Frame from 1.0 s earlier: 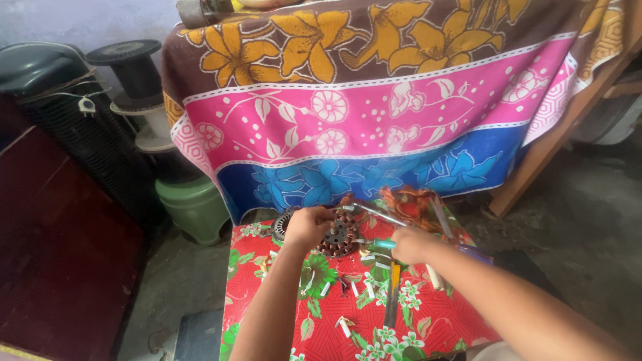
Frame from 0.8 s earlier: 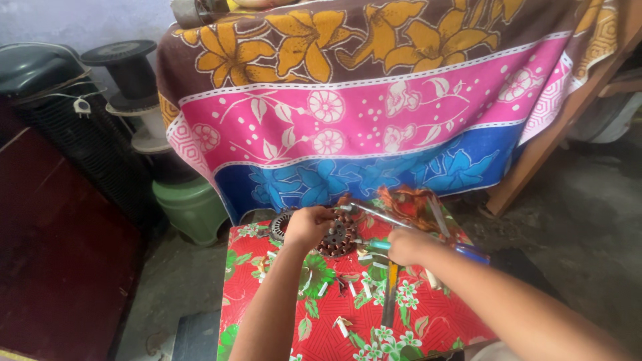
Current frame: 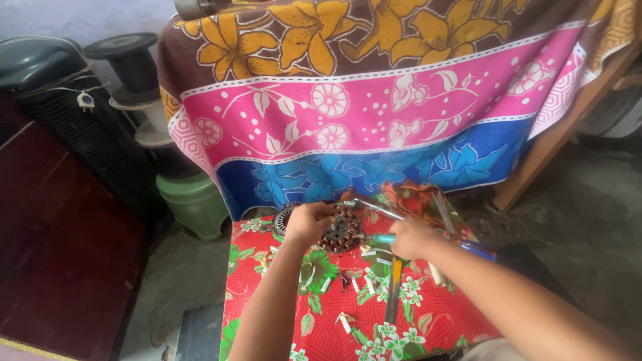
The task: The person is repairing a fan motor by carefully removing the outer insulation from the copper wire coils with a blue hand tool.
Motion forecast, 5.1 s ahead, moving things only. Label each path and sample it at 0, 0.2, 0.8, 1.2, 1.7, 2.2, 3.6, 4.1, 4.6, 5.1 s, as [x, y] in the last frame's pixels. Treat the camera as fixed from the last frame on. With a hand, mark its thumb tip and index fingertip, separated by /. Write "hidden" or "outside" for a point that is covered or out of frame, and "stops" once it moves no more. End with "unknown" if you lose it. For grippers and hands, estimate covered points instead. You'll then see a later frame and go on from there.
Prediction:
right hand: [397, 246]/[393, 242] [394, 248]/[393, 249] [392, 251]/[395, 254] [391, 249]/[390, 251] [384, 255]/[399, 240] [403, 243]/[393, 234] [407, 238]/[403, 237] [399, 243]/[397, 243] [394, 245]/[394, 244] [389, 247]/[391, 246]

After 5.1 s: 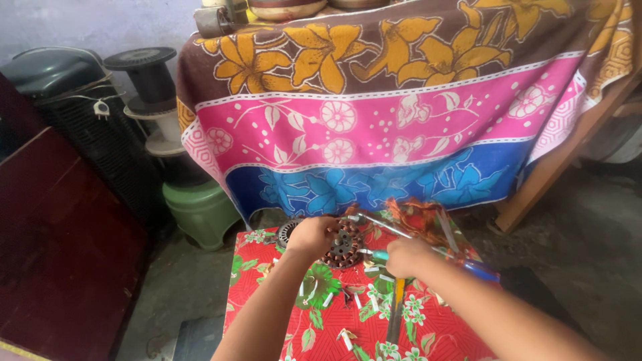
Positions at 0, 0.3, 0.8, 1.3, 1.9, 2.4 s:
right hand: [394, 263]/[396, 262] [398, 259]/[398, 254] [380, 274]/[407, 259] [386, 279]/[400, 251] [402, 265]/[399, 248] [400, 258]/[403, 257]

